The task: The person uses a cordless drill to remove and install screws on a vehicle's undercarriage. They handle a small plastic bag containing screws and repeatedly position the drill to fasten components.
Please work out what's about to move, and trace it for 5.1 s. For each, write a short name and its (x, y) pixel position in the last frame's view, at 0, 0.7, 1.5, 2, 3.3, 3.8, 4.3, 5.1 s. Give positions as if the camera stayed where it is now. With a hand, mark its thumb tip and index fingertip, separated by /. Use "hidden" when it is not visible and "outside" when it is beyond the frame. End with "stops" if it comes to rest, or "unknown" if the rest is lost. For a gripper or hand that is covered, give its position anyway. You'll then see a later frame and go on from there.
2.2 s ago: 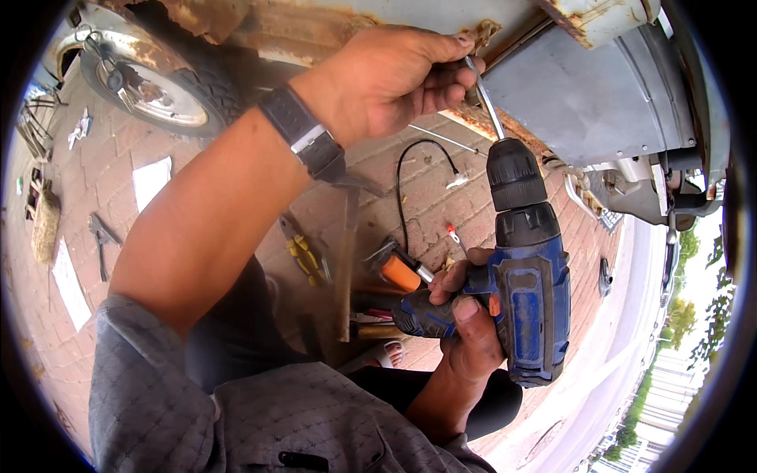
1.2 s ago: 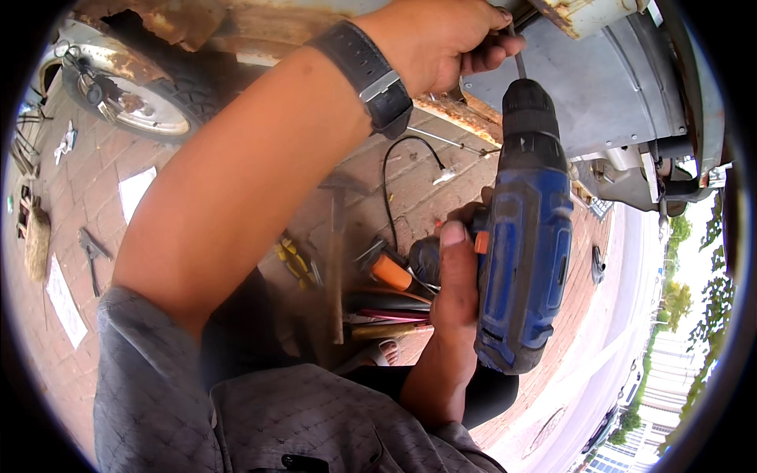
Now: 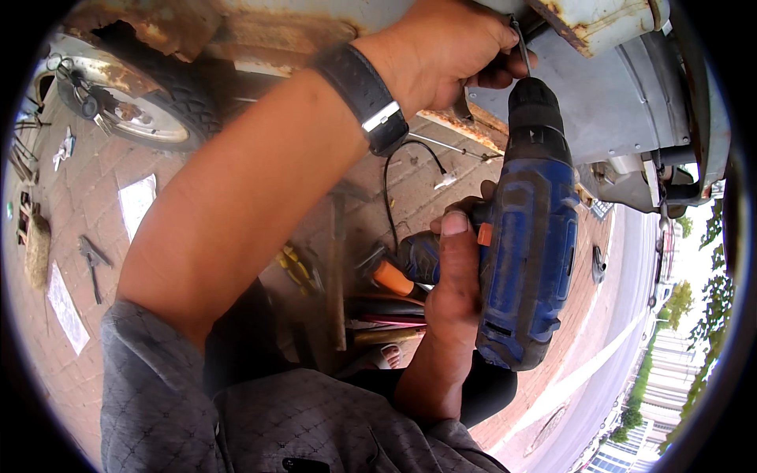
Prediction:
blue and black cordless drill: (528, 228) (541, 234) (505, 195) (508, 195) (492, 220) (490, 222) (491, 220) (463, 209)
left hand: (512, 36)/(526, 44) (562, 189)/(496, 167) (576, 217)/(525, 216) (586, 224)/(521, 197) (495, 11)/(503, 21) stops
right hand: (449, 223)/(492, 197) (452, 238)/(483, 208) (469, 226)/(456, 192) (453, 216)/(454, 190) (428, 244)/(448, 215) (433, 241)/(447, 215) (442, 241)/(449, 214) (453, 227)/(455, 202)

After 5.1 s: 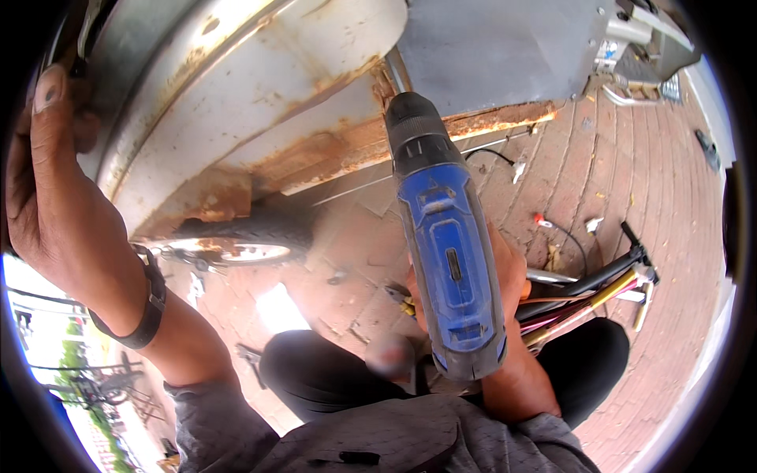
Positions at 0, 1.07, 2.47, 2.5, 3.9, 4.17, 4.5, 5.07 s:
blue and black cordless drill: (445, 231) (462, 211) (447, 204) (447, 206) (441, 205) stops
right hand: (435, 253)/(439, 227) (428, 251)/(444, 223) (429, 243)/(440, 207) stops

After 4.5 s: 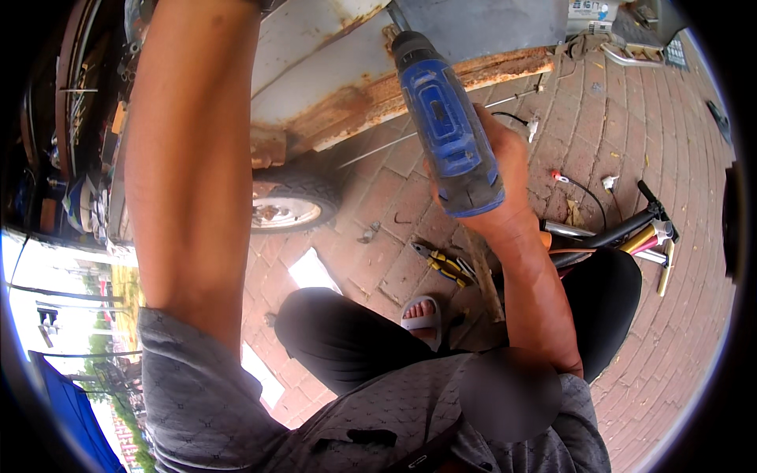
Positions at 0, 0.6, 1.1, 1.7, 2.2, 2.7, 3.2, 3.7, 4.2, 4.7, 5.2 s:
blue and black cordless drill: (445, 122) (445, 121) (433, 114) (572, 192) (565, 236) (563, 244) (550, 256) (550, 235) (536, 208) (533, 215) (520, 217)
small metal screw: hidden hidden hidden hidden hidden hidden hidden hidden (431, 84) (405, 84) (391, 79)
right hand: (436, 155)/(446, 123) (436, 152)/(445, 122) (421, 140)/(422, 104) (528, 205)/(534, 199) (540, 261)/(550, 237) (544, 258)/(555, 244) (529, 280)/(552, 242) (529, 265)/(542, 233) (497, 241)/(506, 231) (495, 251)/(505, 238) (480, 252)/(498, 248)

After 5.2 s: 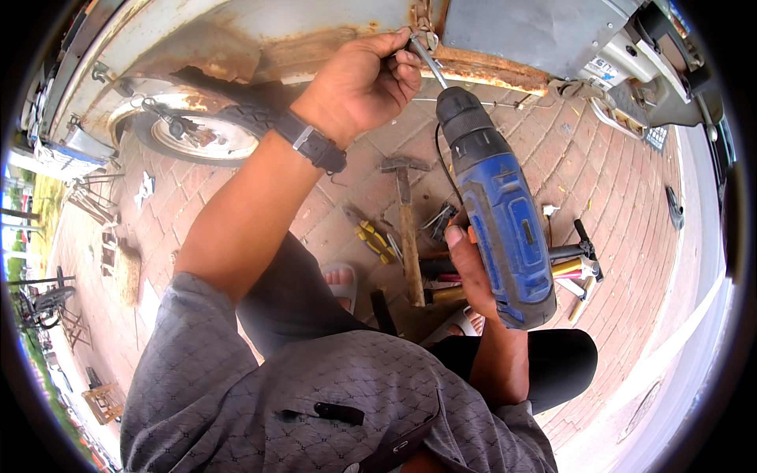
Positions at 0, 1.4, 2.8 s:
blue and black cordless drill: (499, 207) (472, 110) (448, 106)
left hand: (399, 30)/(407, 39) outside outside
right hand: (449, 229)/(469, 230) (442, 124)/(457, 111) (423, 127)/(446, 102)

